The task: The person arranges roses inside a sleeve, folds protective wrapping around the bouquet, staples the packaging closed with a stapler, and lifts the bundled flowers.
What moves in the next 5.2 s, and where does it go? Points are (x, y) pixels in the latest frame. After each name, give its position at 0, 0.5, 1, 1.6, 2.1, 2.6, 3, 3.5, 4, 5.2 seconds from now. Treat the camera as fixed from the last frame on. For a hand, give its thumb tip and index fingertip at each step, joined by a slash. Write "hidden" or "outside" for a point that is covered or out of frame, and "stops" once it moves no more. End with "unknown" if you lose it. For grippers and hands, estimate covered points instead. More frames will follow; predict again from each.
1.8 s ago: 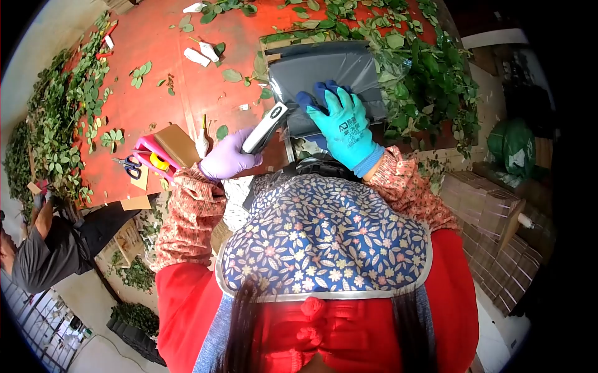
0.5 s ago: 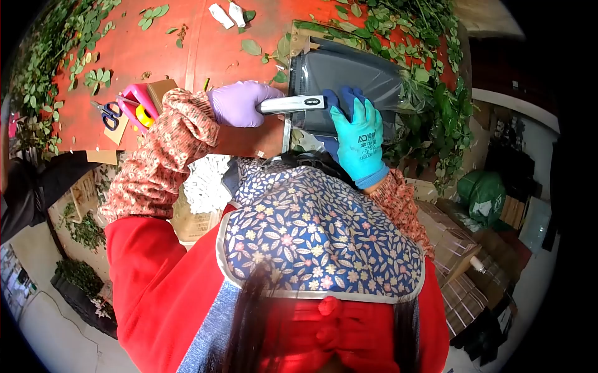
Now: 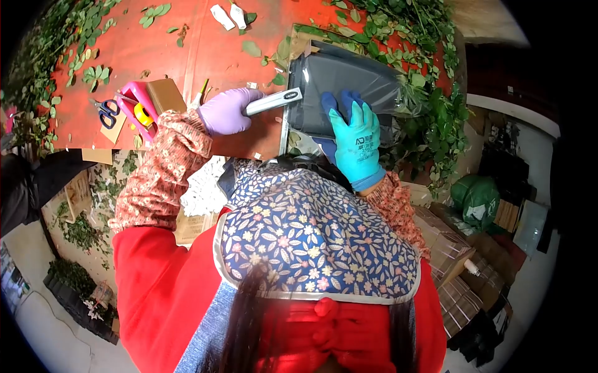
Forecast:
silver plier stapler: (272, 102) (282, 107) (275, 89) (288, 105) (292, 105) (274, 107) (291, 88) (289, 86) (291, 81) (264, 77)
rose bouquet in dark grey wrapping: (355, 86) (360, 86) (366, 89) (365, 93) (375, 97) (358, 98) (365, 96) (356, 91) (352, 92) (363, 120)
left hand: (247, 119)/(267, 100) (257, 130)/(280, 110) (249, 109)/(268, 94) (264, 127)/(282, 114) (265, 117)/(267, 108) (248, 121)/(262, 107) (309, 101)/(291, 85) (304, 96)/(282, 78) (300, 98)/(282, 77) (267, 80)/(265, 92)
right hand: (336, 128)/(329, 100) (333, 132)/(329, 99) (333, 132)/(328, 98) (330, 135)/(329, 98) (334, 136)/(339, 105) (392, 125)/(394, 108) (409, 120)/(403, 103) (403, 110)/(396, 93) (400, 117)/(396, 96) (411, 138)/(406, 122)

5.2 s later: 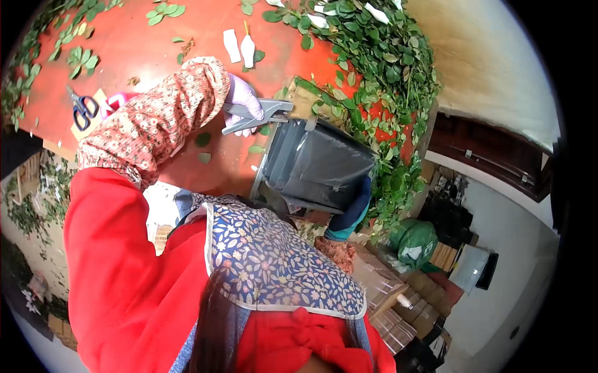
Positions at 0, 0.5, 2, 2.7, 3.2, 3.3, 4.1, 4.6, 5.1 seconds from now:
silver plier stapler: (259, 114) (257, 138) (244, 157) (233, 141) (244, 163) (250, 167) (260, 161) (240, 155) (341, 182)
rose bouquet in dark grey wrapping: (329, 170) (322, 198) (321, 159) (320, 154) (321, 146) (321, 146) (324, 144) (324, 142) (366, 169)
left hand: (262, 118)/(254, 127) (257, 142)/(243, 157) (242, 175)/(253, 159) (232, 157)/(244, 143) (222, 166)/(233, 147) (229, 164)/(238, 146) (246, 148)/(250, 141) (222, 144)/(238, 132) (343, 204)/(344, 179)
right hand: (366, 193)/(365, 178) (355, 221)/(356, 205) (330, 196)/(338, 183) (327, 194)/(338, 181) (338, 194)/(347, 182) (339, 196)/(349, 184) (338, 188)/(348, 176) (336, 187)/(346, 176) (319, 210)/(360, 192)

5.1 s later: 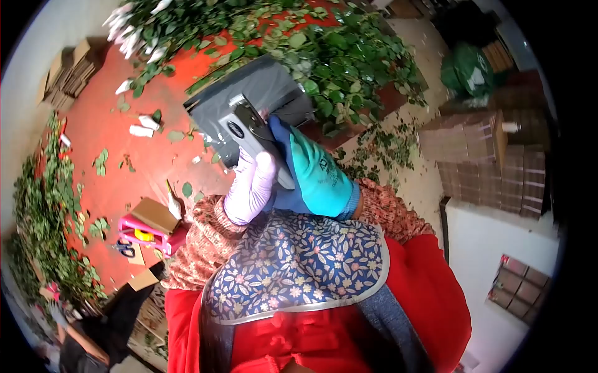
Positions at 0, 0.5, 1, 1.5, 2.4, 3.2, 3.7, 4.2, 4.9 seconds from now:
silver plier stapler: (252, 138) (332, 126) (315, 130) (299, 139) (307, 129) (333, 122) (167, 192) (195, 185) (195, 185)
rose bouquet in dark grey wrapping: (262, 93) (256, 109) (241, 122) (240, 119) (242, 122) (249, 115) (258, 84) stops
left hand: (272, 156)/(266, 124) (257, 152)/(232, 84) (248, 166)/(226, 114) (253, 158)/(235, 114) (255, 161)/(237, 114) (262, 153)/(243, 115) (187, 194)/(166, 195) (145, 257)/(145, 262) (229, 301)/(233, 303)
right hand: (274, 179)/(276, 124) (323, 157)/(316, 128) (311, 163)/(302, 135) (318, 155)/(305, 126) (333, 140)/(310, 139) (345, 141)/(334, 139) (256, 196)/(231, 178) (282, 229)/(257, 227) (246, 268)/(232, 265)

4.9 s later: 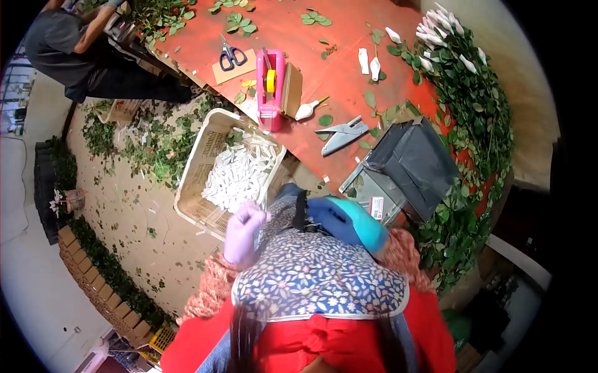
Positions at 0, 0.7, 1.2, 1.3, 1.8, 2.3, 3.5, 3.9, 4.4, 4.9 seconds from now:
strip of clear tape: (264, 170) (262, 181) (370, 205) (451, 200) (488, 195) (501, 183) (459, 205) (482, 221) (447, 223) (432, 219)
left hand: (263, 213)/(261, 219) (257, 218)/(258, 225) (345, 238)/(341, 242) (401, 242)/(393, 243) (498, 225)/(495, 226) (507, 220)/(505, 216) (468, 238)/(464, 241) (475, 238)/(470, 241) (449, 243)/(445, 246) (422, 222)/(417, 224)
right hand: (319, 221)/(311, 204) (261, 125)/(254, 132) (429, 164)/(400, 167) (498, 171)/(474, 157) (484, 161)/(474, 162) (497, 155)/(488, 153) (454, 174)/(449, 164) (491, 248)/(487, 245) (443, 231)/(442, 226) (447, 230)/(443, 224)

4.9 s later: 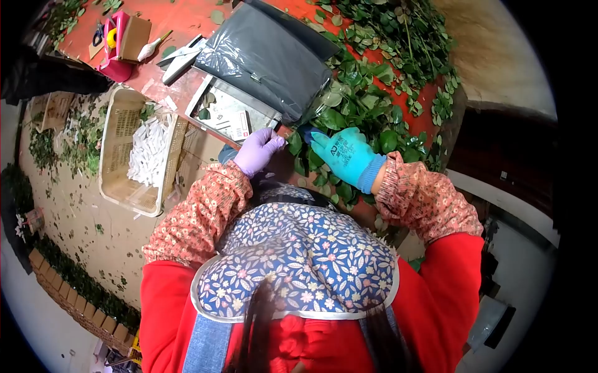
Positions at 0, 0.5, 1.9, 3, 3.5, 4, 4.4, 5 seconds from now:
strip of clear tape: hidden hidden hidden hidden (104, 105) (128, 131) (254, 120) (318, 93)
left hand: (283, 138)/(280, 144) (284, 131)/(278, 135) (302, 127)/(310, 120) (112, 55)/(116, 63) (102, 130)/(107, 130) (132, 145)/(137, 145) (240, 157)/(248, 160) (287, 141)/(290, 140)
right hand: (324, 146)/(317, 138) (308, 161)/(300, 150) (300, 193)/(295, 175) (180, 161)/(181, 150) (114, 112)/(121, 107) (121, 106)/(116, 112) (274, 60)/(264, 47) (350, 30)/(356, 15)

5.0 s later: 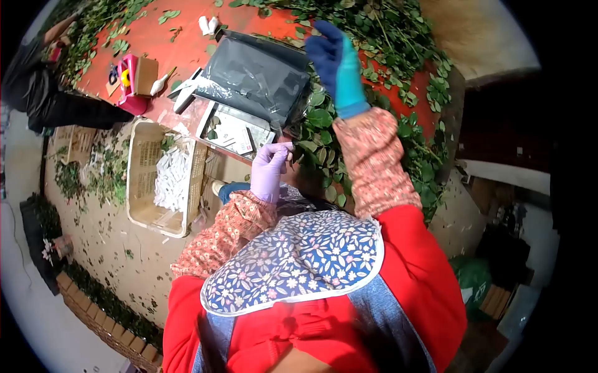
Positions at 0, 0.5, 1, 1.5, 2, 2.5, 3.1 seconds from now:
rose bouquet in dark grey wrapping: (267, 81) (267, 81) (267, 81) (267, 81) (265, 85) (277, 84) (211, 111)
strip of clear tape: (301, 103) (286, 122) (240, 140) (178, 136) hidden hidden hidden
left hand: (284, 149)/(287, 148) (277, 131)/(271, 132) (222, 144)/(223, 140) (183, 121)/(185, 116) (212, 53)/(226, 59) (214, 49)/(223, 42) (64, 235)/(48, 144)
right hand: (313, 42)/(317, 27) (325, 127)/(320, 112) (258, 143)/(266, 134) (167, 167)/(169, 146) (294, 150)/(312, 134) (322, 151)/(328, 131) (216, 62)/(201, 54)

